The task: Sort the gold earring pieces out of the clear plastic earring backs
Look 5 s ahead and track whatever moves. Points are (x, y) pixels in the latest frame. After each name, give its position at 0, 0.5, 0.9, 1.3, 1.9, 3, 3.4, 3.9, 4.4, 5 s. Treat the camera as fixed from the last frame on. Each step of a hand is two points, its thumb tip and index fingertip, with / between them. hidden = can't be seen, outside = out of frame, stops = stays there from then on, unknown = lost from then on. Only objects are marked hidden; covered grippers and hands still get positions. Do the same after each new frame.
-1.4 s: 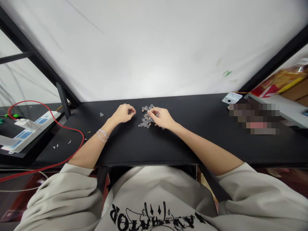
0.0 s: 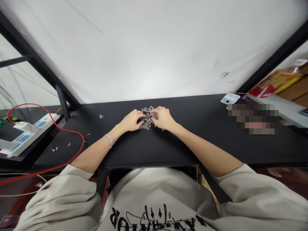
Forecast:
small gold earring piece: hidden hidden (146, 118) (147, 118) (133, 109) hidden hidden hidden hidden hidden
small gold earring piece: hidden hidden hidden hidden hidden hidden hidden hidden (146, 113) (140, 107)
left hand: (143, 121)/(147, 118) (147, 124)/(145, 120) (145, 119)/(144, 116) (149, 118)/(141, 119) (134, 109)/(131, 108) (131, 118)/(133, 117) (135, 116)/(138, 110) (141, 115)/(142, 116) (144, 113)/(145, 112) (140, 108)/(138, 112)
right hand: (154, 117)/(150, 113) (150, 120)/(148, 118) (150, 118)/(148, 118) (146, 120)/(145, 119) (147, 119)/(146, 118) (147, 119)/(146, 118) (152, 115)/(150, 113) (153, 116)/(152, 114) (147, 116)/(146, 115) (147, 118)/(148, 118)

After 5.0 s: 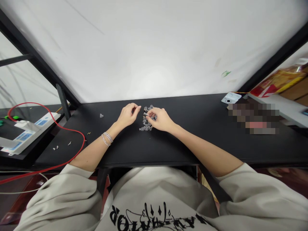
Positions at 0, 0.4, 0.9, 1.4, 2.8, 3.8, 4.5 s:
small gold earring piece: (141, 107) (138, 109) (136, 108) (131, 121) hidden hidden hidden
small gold earring piece: hidden hidden hidden hidden hidden (147, 114) (132, 112)
left hand: (140, 107)/(138, 112) (137, 109)/(137, 109) (135, 108)/(137, 105) (132, 121)/(131, 119) (132, 117)/(134, 116) (144, 115)/(146, 113) (130, 113)/(132, 113)
right hand: (148, 118)/(148, 117) (148, 118)/(148, 117) (148, 118)/(148, 117) (148, 118)/(148, 118) (153, 113)/(152, 111) (149, 117)/(149, 117) (150, 117)/(150, 115)

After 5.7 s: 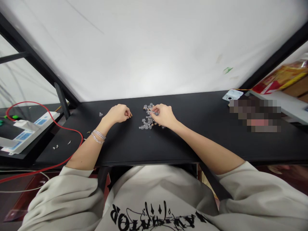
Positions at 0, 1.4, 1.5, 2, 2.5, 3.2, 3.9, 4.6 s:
small gold earring piece: hidden hidden hidden hidden (147, 116) (138, 112) (140, 113) (139, 114)
left hand: (125, 116)/(129, 117) (129, 117)/(128, 116) (131, 117)/(131, 116) (144, 122)/(144, 122) (146, 117)/(146, 117) (137, 112)/(136, 111) (126, 112)/(129, 111) (138, 114)/(139, 115)
right hand: (152, 113)/(152, 113) (151, 114)/(152, 113) (152, 114)/(153, 112) (149, 128)/(150, 126) (148, 117)/(147, 116) (153, 116)/(151, 114) (153, 116)/(152, 114) (154, 113)/(153, 111)

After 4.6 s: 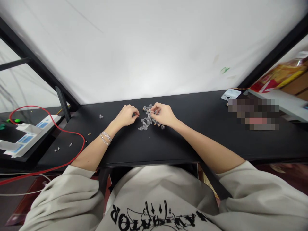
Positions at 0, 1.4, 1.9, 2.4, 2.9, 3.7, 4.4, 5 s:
left hand: (137, 115)/(138, 116) (129, 118)/(131, 118) (128, 118)/(133, 118) (128, 119)/(132, 118) (128, 118)/(133, 119) (142, 116)/(140, 112) (141, 115)/(140, 111) (131, 118)/(135, 117)
right hand: (153, 114)/(152, 112) (152, 114)/(152, 112) (152, 115)/(152, 112) (152, 115)/(151, 112) (153, 113)/(151, 111) (153, 114)/(151, 111) (158, 112)/(153, 110) (154, 121)/(154, 119)

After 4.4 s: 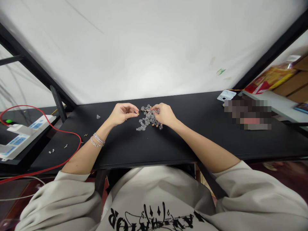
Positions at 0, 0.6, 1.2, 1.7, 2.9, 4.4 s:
small gold earring piece: hidden hidden hidden (149, 120) (142, 119) (135, 111)
left hand: (139, 115)/(138, 112) (129, 118)/(133, 118) (126, 118)/(131, 118) (125, 118)/(131, 118) (142, 121)/(139, 123) (136, 111)/(135, 110)
right hand: (156, 112)/(151, 111) (152, 121)/(152, 119) (155, 124)/(153, 124) (152, 120)/(150, 120) (144, 121)/(141, 119) (144, 120)/(144, 115)

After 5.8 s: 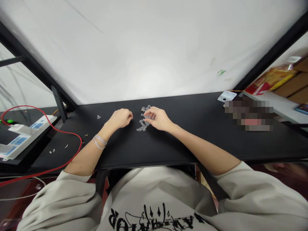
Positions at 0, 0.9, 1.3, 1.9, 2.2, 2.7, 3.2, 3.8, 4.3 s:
small gold earring piece: hidden hidden hidden hidden hidden hidden (145, 116) (142, 114) (124, 108)
left hand: (130, 118)/(132, 119) (126, 111)/(130, 112) (118, 115)/(123, 112) (143, 121)/(145, 119) (145, 123)/(147, 121) (145, 122)/(147, 122) (144, 117)/(144, 117) (141, 114)/(140, 120) (123, 108)/(122, 107)
right hand: (145, 120)/(145, 116) (146, 118)/(146, 115) (152, 112)/(149, 111) (154, 113)/(152, 111) (150, 114)/(147, 111) (153, 114)/(149, 113) (148, 115)/(145, 115) (144, 118)/(142, 114) (147, 115)/(145, 113)

